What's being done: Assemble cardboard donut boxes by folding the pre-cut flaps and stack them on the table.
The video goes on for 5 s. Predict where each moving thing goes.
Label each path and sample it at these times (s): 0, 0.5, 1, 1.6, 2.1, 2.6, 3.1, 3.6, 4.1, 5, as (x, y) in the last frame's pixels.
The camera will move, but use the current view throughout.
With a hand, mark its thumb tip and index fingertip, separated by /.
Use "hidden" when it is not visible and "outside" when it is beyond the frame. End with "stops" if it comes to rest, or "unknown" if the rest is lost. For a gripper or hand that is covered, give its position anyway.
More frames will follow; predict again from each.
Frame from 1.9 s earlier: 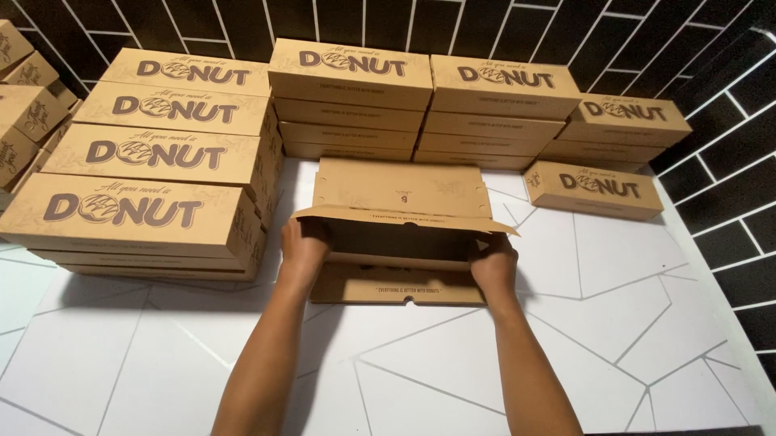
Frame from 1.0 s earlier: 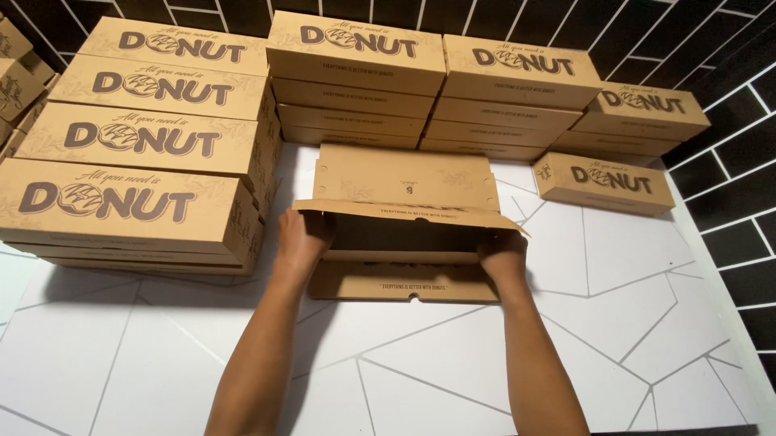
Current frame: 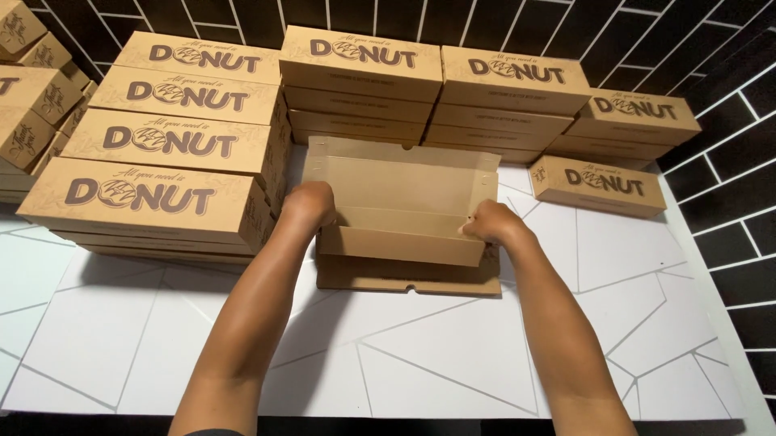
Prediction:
brown cardboard donut box: (401, 222) (403, 221) (404, 212) (412, 220) (410, 221) (410, 220) (414, 219) (413, 214) (426, 207) (433, 204)
left hand: (334, 221)/(321, 211) (340, 220)/(326, 214) (333, 200)/(326, 201) (311, 213)/(321, 212) (381, 243)/(385, 213) (373, 241)/(381, 222) (373, 240)/(380, 222) (390, 278)/(396, 251) (382, 267)/(393, 246) (385, 264)/(397, 242)
right hand: (466, 232)/(478, 230) (467, 235)/(479, 231) (466, 224)/(477, 222) (514, 234)/(512, 230) (435, 249)/(431, 229) (426, 245)/(426, 233) (457, 249)/(455, 234) (459, 217)/(447, 209) (414, 258)/(414, 230) (405, 273)/(419, 261)

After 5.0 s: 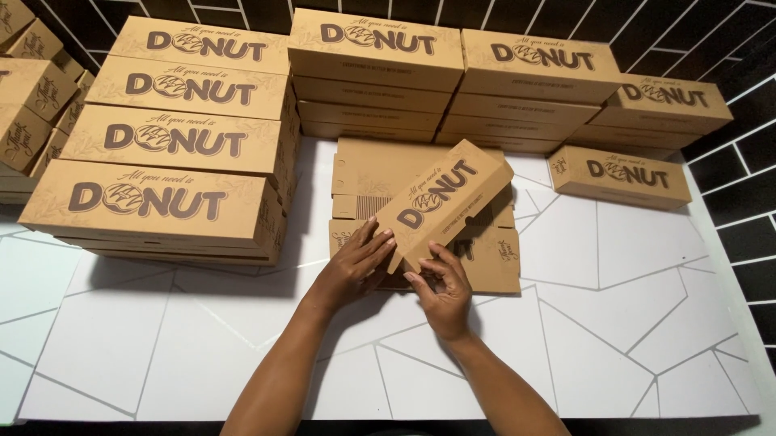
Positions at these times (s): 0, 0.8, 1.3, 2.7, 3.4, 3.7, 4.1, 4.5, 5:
right hand: (407, 276)/(421, 263) (418, 263)/(432, 258) (409, 258)/(409, 263) (415, 249)/(414, 266) (414, 247)/(424, 263) (407, 246)/(414, 264) (407, 246)/(409, 262) (403, 253)/(410, 259) (417, 249)/(422, 255)

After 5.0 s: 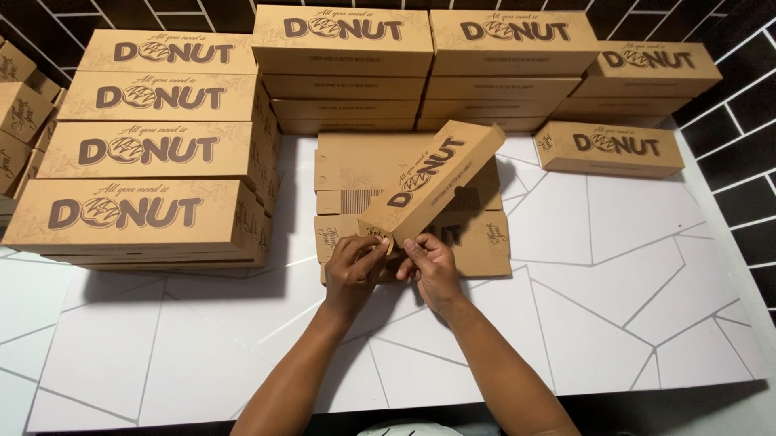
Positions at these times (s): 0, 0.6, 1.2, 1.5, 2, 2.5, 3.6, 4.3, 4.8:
brown cardboard donut box: (433, 182) (434, 190) (438, 188) (435, 187) (435, 190) (410, 209) (390, 203) (388, 218) (375, 208)
left hand: (383, 249)/(387, 244) (373, 234)/(371, 233) (369, 230)/(374, 222) (372, 229)/(373, 219) (376, 229)/(369, 216) (319, 219)/(317, 187) (300, 210)/(307, 188) (351, 170)/(348, 157) (472, 225)/(479, 225)
right hand: (407, 240)/(414, 246) (387, 235)/(386, 241) (387, 216)/(389, 225) (389, 216)/(390, 221) (385, 221)/(386, 230) (455, 216)/(466, 217) (472, 233)/(461, 204) (467, 225)/(464, 203) (461, 222)/(465, 209)

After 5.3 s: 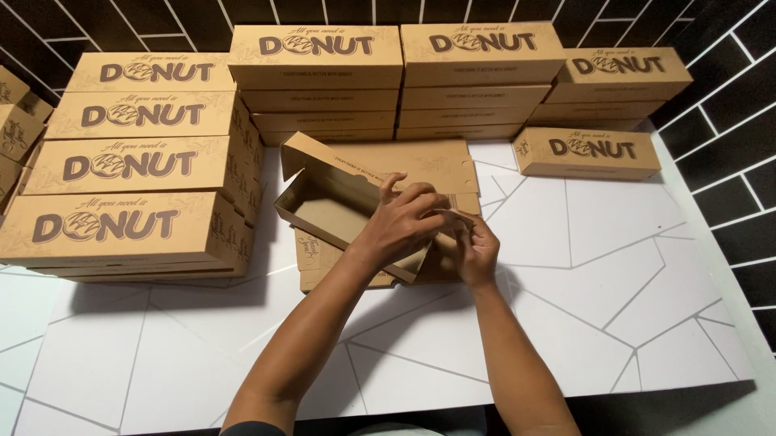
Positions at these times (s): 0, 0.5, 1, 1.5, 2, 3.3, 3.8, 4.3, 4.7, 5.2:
brown cardboard donut box: (361, 206) (360, 213) (355, 209) (355, 208) (356, 210) (375, 218) (393, 223) stops
left hand: (448, 215)/(444, 221) (440, 244)/(428, 235) (424, 236)/(427, 235) (422, 238)/(424, 238) (428, 239)/(434, 236) (309, 230)/(300, 212) (302, 232)/(311, 196) (298, 240)/(310, 201) (300, 238)/(313, 207) (300, 253)/(321, 214)
right hand: (458, 219)/(451, 216) (450, 221)/(453, 218) (439, 232)/(440, 226) (440, 232)/(440, 229) (437, 235)/(437, 231) (462, 228)/(465, 213) (479, 230)/(481, 206) (482, 235)/(482, 200) (482, 236)/(479, 198) (480, 238)/(471, 194)

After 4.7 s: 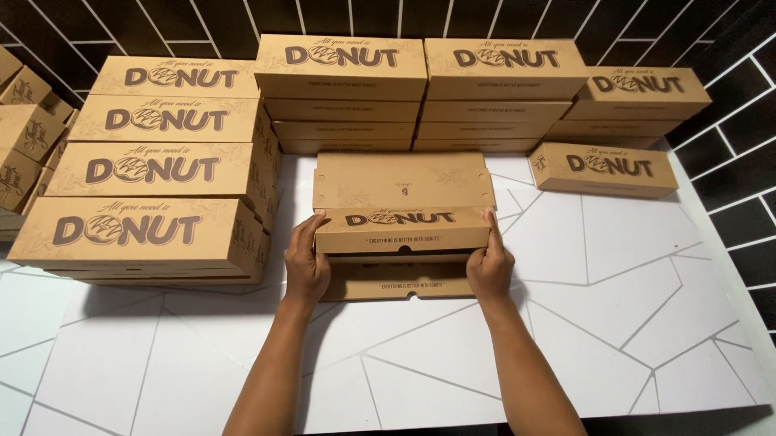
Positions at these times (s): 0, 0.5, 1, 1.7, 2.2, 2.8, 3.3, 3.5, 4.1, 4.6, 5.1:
left hand: (311, 245)/(326, 214) (310, 259)/(333, 222) (330, 267)/(338, 235) (356, 261)/(368, 238) (375, 254)/(378, 239) (370, 252)/(375, 238) (365, 238)/(361, 210) (378, 252)/(367, 215) (367, 260)/(359, 222) (366, 259)/(360, 222) (371, 245)/(372, 188)
right hand: (492, 248)/(490, 210) (490, 250)/(483, 206) (474, 265)/(464, 231) (443, 260)/(443, 241) (433, 252)/(433, 250) (429, 251)/(430, 249) (468, 233)/(470, 230) (467, 216)/(465, 209) (368, 207)/(365, 206) (457, 217)/(457, 207) (458, 239)/(460, 211)

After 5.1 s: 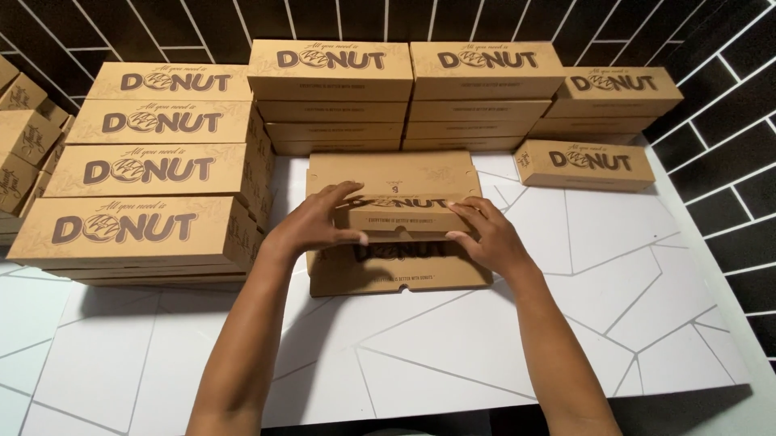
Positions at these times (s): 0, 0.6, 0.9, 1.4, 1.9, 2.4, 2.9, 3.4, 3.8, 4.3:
left hand: (364, 242)/(363, 187) (357, 246)/(355, 202) (354, 220)/(358, 195) (359, 226)/(368, 215) (336, 241)/(328, 197) (355, 240)/(331, 194) (347, 254)/(342, 232) (357, 248)/(354, 235) (344, 250)/(319, 195) (351, 240)/(322, 197)
right hand: (449, 235)/(450, 208) (448, 230)/(447, 191) (440, 217)/(435, 194) (393, 221)/(394, 220) (480, 205)/(495, 182) (453, 234)/(482, 195) (465, 244)/(467, 225) (434, 245)/(432, 225) (450, 239)/(458, 209) (450, 256)/(471, 216)

